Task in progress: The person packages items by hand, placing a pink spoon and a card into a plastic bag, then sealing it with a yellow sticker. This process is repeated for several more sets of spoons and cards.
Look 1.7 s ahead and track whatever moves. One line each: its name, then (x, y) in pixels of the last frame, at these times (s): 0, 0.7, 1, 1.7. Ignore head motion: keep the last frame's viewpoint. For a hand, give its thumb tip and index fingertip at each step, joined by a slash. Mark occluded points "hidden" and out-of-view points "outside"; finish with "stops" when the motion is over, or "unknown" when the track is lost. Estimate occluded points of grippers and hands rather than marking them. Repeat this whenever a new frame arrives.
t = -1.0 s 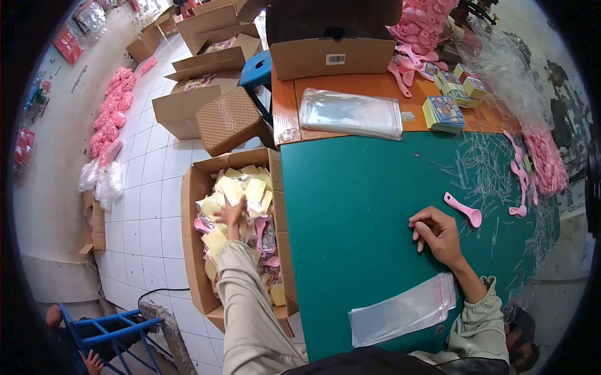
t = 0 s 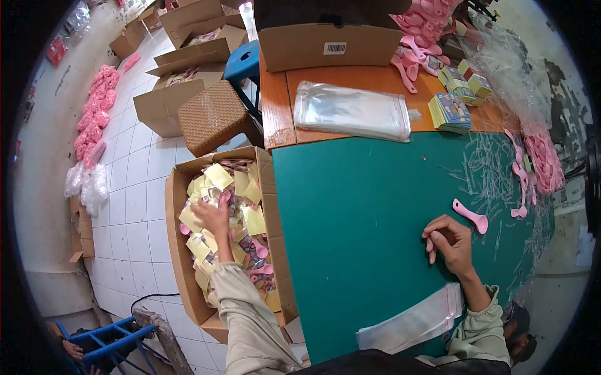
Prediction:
pile of bagged spoons with yellow cards: (228, 225) (230, 235) (230, 244) (230, 245)
left hand: (227, 199)/(204, 194) (226, 236)/(203, 225) (269, 283)/(248, 265) (254, 297)/(243, 285)

